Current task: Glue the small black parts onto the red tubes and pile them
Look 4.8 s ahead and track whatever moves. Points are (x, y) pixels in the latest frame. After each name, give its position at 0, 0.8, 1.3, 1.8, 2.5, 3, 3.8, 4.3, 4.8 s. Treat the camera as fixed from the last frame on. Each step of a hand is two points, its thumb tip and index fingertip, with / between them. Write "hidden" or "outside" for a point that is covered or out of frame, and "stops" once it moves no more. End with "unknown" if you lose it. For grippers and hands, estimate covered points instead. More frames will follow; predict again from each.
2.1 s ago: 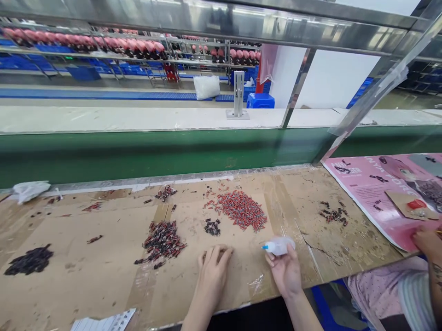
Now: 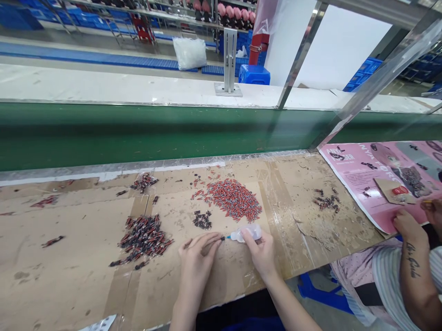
small glue bottle with blue tip: (245, 234) (244, 237) (255, 243) (256, 258) (256, 258) (256, 258) (256, 258) (256, 250) (263, 250)
small black part: (222, 238) (222, 239) (206, 241) (206, 251) (213, 246) (217, 246) (209, 255) hidden hidden
small red tube: hidden hidden hidden hidden (217, 244) (219, 244) (214, 253) hidden hidden
left hand: (219, 237)/(220, 238) (220, 237)/(220, 238) (200, 246)/(207, 240) (200, 257)/(206, 251) (209, 253)/(212, 248) (215, 251)/(217, 247) (203, 257)/(202, 251) (180, 243)/(185, 235) (202, 231)/(207, 234)
right hand: (242, 230)/(239, 235) (241, 231)/(241, 238) (250, 238)/(256, 229) (235, 214)/(233, 221) (220, 240)/(215, 239) (218, 245)/(213, 243) (218, 258)/(214, 246) (255, 251)/(253, 241) (256, 253)/(257, 240)

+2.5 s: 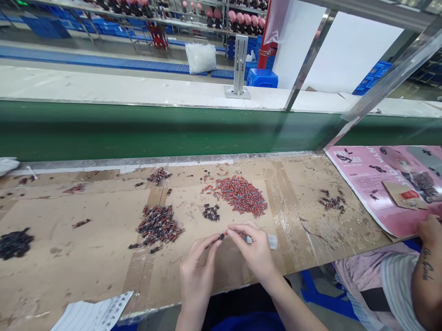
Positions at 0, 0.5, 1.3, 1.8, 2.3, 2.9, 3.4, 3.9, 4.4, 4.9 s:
small glue bottle with blue tip: (268, 241) (268, 241) (268, 241) (262, 241) (270, 239) (255, 231) (247, 229) (249, 228) (249, 229) (271, 235)
small red tube: (226, 234) (228, 234) (222, 242) hidden hidden hidden hidden hidden hidden hidden
left hand: (218, 242)/(220, 238) (223, 241)/(225, 238) (213, 245)/(211, 241) (191, 232)/(196, 226) (210, 223)/(215, 227) (219, 239)/(222, 232) (220, 237)/(222, 233) (220, 237)/(222, 235) (220, 237)/(222, 235) (228, 215)/(230, 217)
right hand: (229, 230)/(224, 229) (227, 234)/(222, 233) (227, 246)/(223, 235) (261, 245)/(259, 236) (262, 245)/(263, 234) (250, 227)/(251, 231) (243, 225)/(244, 230) (244, 225)/(246, 230) (244, 225)/(247, 231) (267, 235)/(273, 225)

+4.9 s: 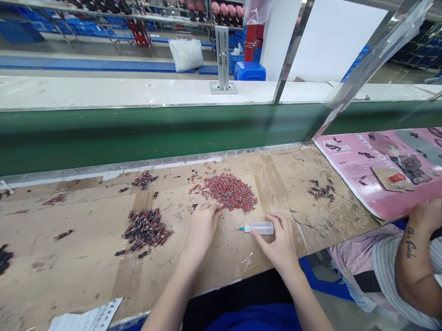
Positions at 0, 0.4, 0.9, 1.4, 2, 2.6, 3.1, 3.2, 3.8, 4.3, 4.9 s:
small red tube: hidden hidden (226, 218) (222, 224) (221, 229) (221, 235) (220, 236) (218, 237) hidden hidden hidden
left hand: (217, 212)/(220, 214) (219, 208)/(222, 213) (213, 231)/(211, 225) (208, 232)/(211, 230) (212, 236)/(217, 233) (217, 240)/(217, 239) (219, 239)/(218, 237) (219, 240)/(217, 238) (178, 222)/(181, 220) (187, 224)/(198, 218) (211, 233)/(215, 235)
right hand: (257, 229)/(263, 219) (250, 223)/(247, 219) (229, 218)/(223, 220) (227, 223)/(221, 223) (224, 231)/(220, 231) (223, 235)/(217, 237) (221, 236)/(216, 239) (218, 238)/(214, 241) (254, 238)/(252, 223) (255, 232)/(258, 222) (246, 228)/(246, 223)

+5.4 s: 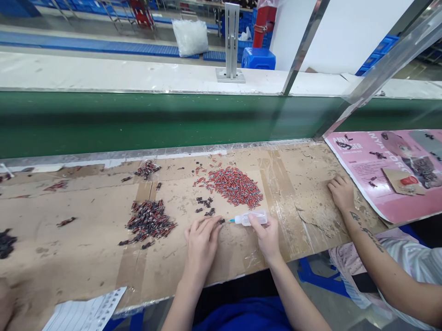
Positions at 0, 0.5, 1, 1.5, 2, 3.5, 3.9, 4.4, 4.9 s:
small glue bottle with blue tip: (251, 219) (246, 219) (248, 219) (249, 219) (267, 229) stops
small black part: (222, 221) (224, 221) (224, 221) (224, 222) (213, 227) (215, 226) (218, 226) (220, 230) (218, 233)
left hand: (218, 223)/(222, 219) (218, 223)/(222, 219) (219, 222)/(221, 220) (218, 222)/(221, 220) (207, 231)/(214, 229) (212, 230)/(218, 224) (217, 230)/(221, 225) (222, 230)/(226, 227) (220, 234)/(223, 231)
right hand: (248, 214)/(246, 222) (242, 215)/(240, 221) (246, 214)/(243, 221) (248, 213)/(246, 220) (253, 210)/(252, 206) (218, 223)/(215, 227) (220, 225)/(217, 229) (220, 228)/(218, 229) (221, 234)/(217, 231)

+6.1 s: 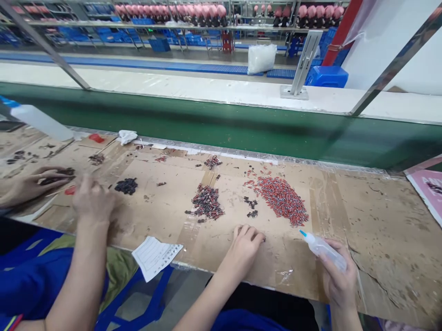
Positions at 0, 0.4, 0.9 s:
small glue bottle with blue tip: (325, 251) (317, 246) (294, 242)
right hand: (316, 249)/(319, 243) (315, 242)/(311, 238) (289, 237)/(288, 243)

